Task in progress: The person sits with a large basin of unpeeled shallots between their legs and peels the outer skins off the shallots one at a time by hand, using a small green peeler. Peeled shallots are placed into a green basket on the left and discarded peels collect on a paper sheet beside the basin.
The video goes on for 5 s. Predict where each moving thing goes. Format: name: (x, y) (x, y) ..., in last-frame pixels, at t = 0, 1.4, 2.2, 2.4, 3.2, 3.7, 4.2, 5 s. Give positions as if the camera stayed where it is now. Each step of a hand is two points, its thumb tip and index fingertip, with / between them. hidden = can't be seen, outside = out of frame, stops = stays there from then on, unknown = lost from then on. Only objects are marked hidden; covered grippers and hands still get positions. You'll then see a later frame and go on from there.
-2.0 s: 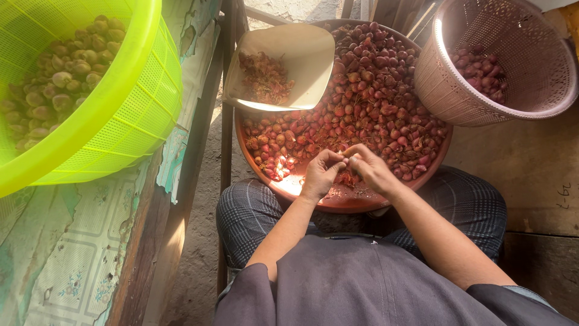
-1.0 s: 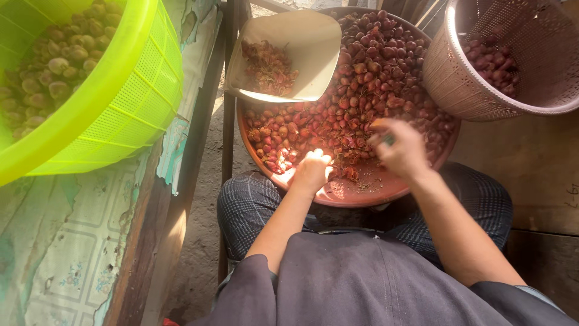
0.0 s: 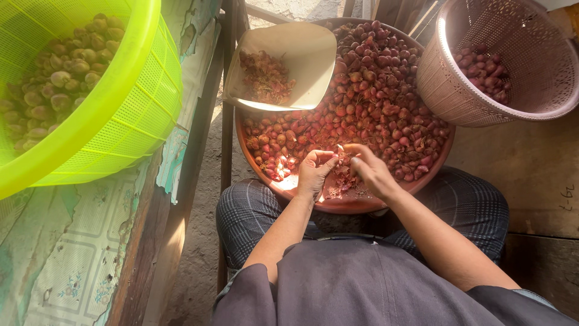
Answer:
small green-handled peeler: (356, 158) (354, 167) (380, 140) (361, 153) (345, 162) (357, 158) stops
left hand: (336, 159)/(332, 154) (344, 170)/(331, 163) (345, 155)/(347, 150) (343, 156)/(344, 152) (333, 160)/(329, 157) (340, 156)/(338, 150) stops
right hand: (354, 160)/(349, 147) (350, 167)/(346, 163) (368, 144)/(369, 139) (347, 152)/(352, 151) (340, 160)/(339, 157) (356, 161)/(348, 152) stops

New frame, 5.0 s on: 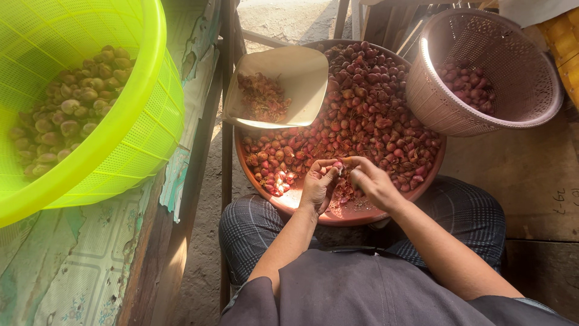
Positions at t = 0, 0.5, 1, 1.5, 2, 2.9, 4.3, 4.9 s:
small green-handled peeler: (354, 169) (359, 177) (367, 171) (473, 91) (369, 167) (354, 173) stops
small red shallot: (337, 166) (345, 174) (388, 141) (458, 87) hidden hidden hidden hidden
left hand: (334, 169)/(334, 162) (339, 169)/(341, 172) (299, 158)/(316, 157) (340, 173)/(338, 164) (316, 175)/(319, 169) (337, 183)/(337, 164) (340, 175)/(342, 163) (343, 179)/(339, 168)
right hand: (355, 171)/(346, 162) (343, 180)/(345, 168) (352, 176)/(349, 170) (463, 75)/(450, 86) (361, 171)/(358, 166) (339, 175)/(340, 171) (349, 177)/(344, 168) (353, 177)/(346, 168)

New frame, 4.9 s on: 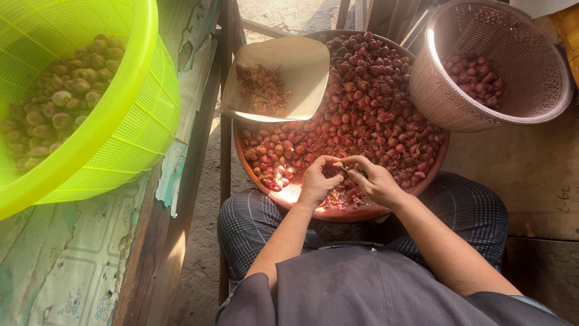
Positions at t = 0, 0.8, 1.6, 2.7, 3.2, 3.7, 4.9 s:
small green-handled peeler: (356, 172) (366, 161) (357, 181) (361, 150) (294, 149) (308, 147) (368, 160)
bunch of loose shallot peels: (345, 197) (345, 197) (345, 197) (345, 197) (322, 193) hidden hidden
left hand: (344, 174)/(340, 163) (343, 171)/(340, 158) (327, 160)/(333, 156) (354, 177)/(348, 152) (310, 150)/(303, 147) (321, 149)/(314, 147) (276, 139)/(270, 131)
right hand: (353, 172)/(346, 162) (352, 161)/(354, 161) (354, 167)/(344, 161) (360, 149)/(359, 125) (326, 201)/(319, 182) (356, 199)/(368, 203) (354, 161)/(352, 161)

